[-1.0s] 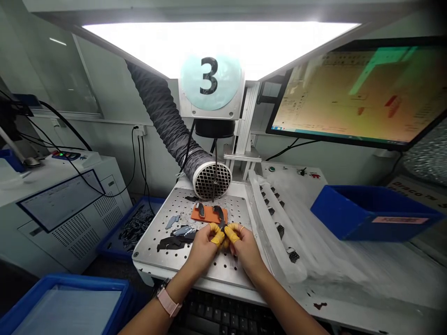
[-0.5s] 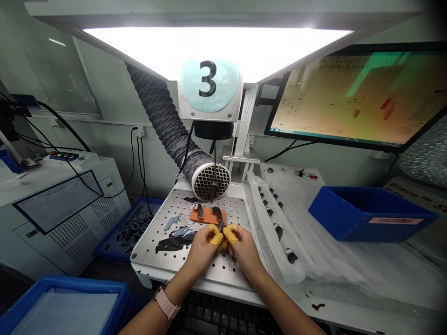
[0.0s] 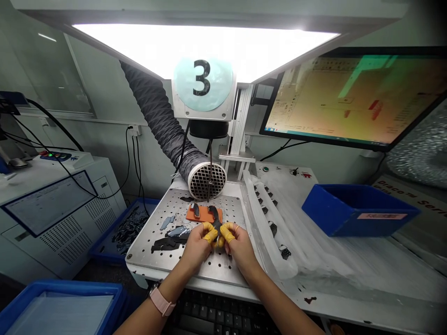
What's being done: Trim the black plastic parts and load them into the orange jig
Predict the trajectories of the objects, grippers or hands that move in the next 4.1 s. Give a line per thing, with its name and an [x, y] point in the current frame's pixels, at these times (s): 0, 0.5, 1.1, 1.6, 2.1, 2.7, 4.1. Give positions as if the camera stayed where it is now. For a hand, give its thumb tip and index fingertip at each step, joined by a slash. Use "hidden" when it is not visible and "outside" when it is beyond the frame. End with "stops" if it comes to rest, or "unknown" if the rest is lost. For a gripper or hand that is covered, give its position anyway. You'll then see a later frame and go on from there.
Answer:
left hand: [218, 231]/[214, 236] [221, 231]/[217, 240] [222, 235]/[216, 240] [222, 233]/[217, 238] [223, 234]/[218, 239] [221, 236]/[218, 239] [198, 206]/[191, 205]

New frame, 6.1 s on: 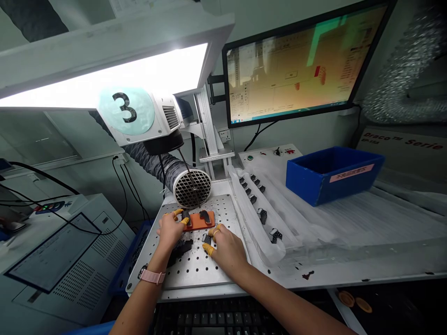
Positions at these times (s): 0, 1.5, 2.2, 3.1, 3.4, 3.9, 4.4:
left hand: [186, 221]/[183, 216] [178, 220]/[178, 220] [185, 219]/[183, 220] [186, 222]/[181, 217] [186, 222]/[183, 224] [188, 222]/[185, 225] unknown

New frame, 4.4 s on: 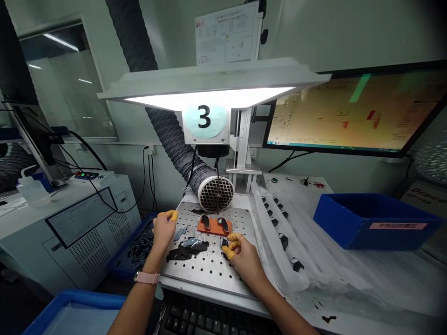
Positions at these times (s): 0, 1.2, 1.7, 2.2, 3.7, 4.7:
black plastic part with white pattern: [226, 244] [223, 244] [222, 244] [223, 245] [223, 244] [223, 162]
right hand: [227, 247]/[228, 241] [225, 248]/[224, 244] [225, 248]/[224, 245] [226, 248]/[224, 245] [226, 247]/[224, 245] [231, 161]/[229, 160]

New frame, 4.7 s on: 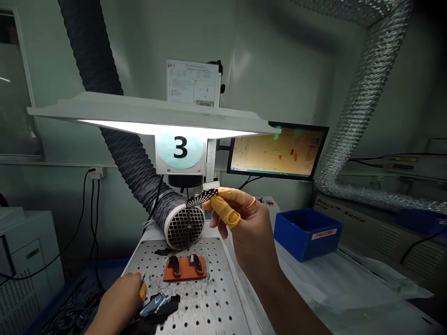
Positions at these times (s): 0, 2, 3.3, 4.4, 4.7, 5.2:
black plastic part with white pattern: [203, 197] [228, 194] hidden hidden hidden hidden
curved black plastic part: hidden [201, 315] [197, 319] [204, 288] stops
left hand: [136, 286]/[139, 289] [202, 326]/[198, 332] [202, 325]/outside [199, 288]/[200, 303] stops
right hand: [213, 197]/[209, 195] [236, 198]/[236, 195] [250, 221]/[254, 228] [207, 279]/[210, 290] stops

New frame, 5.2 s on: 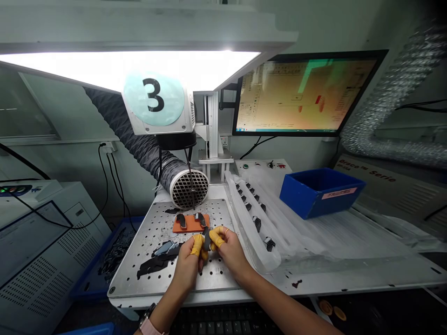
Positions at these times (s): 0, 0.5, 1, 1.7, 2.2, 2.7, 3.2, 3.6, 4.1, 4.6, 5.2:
right hand: [209, 233]/[211, 240] [209, 235]/[212, 241] [207, 237]/[208, 242] [209, 237]/[209, 244] [207, 244]/[204, 245] [207, 247]/[205, 246] [210, 234]/[211, 242] [207, 238]/[208, 243] stops

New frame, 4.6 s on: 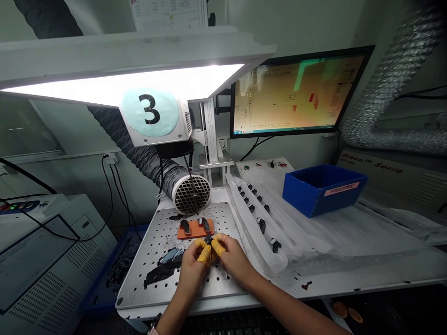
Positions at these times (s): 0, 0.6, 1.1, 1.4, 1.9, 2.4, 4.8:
left hand: [213, 248]/[211, 252] [213, 247]/[210, 252] [213, 249]/[211, 253] [213, 246]/[210, 252] [210, 246]/[209, 245] [209, 244]/[207, 248] [206, 240]/[206, 249]

